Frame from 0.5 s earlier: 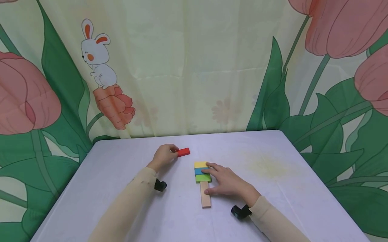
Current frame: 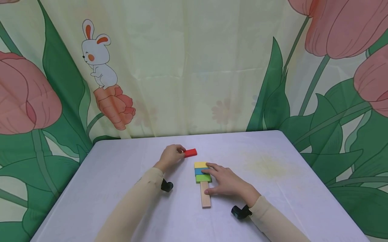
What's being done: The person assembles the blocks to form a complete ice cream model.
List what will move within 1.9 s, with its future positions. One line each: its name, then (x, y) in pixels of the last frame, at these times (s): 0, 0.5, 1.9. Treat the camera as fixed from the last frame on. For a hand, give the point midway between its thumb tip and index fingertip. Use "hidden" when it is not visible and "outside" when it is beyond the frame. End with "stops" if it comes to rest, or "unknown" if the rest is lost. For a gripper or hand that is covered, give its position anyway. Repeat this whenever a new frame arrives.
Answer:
red wooden block: (190, 153) (195, 154) (200, 159)
left hand: (187, 154) (192, 156) (197, 159)

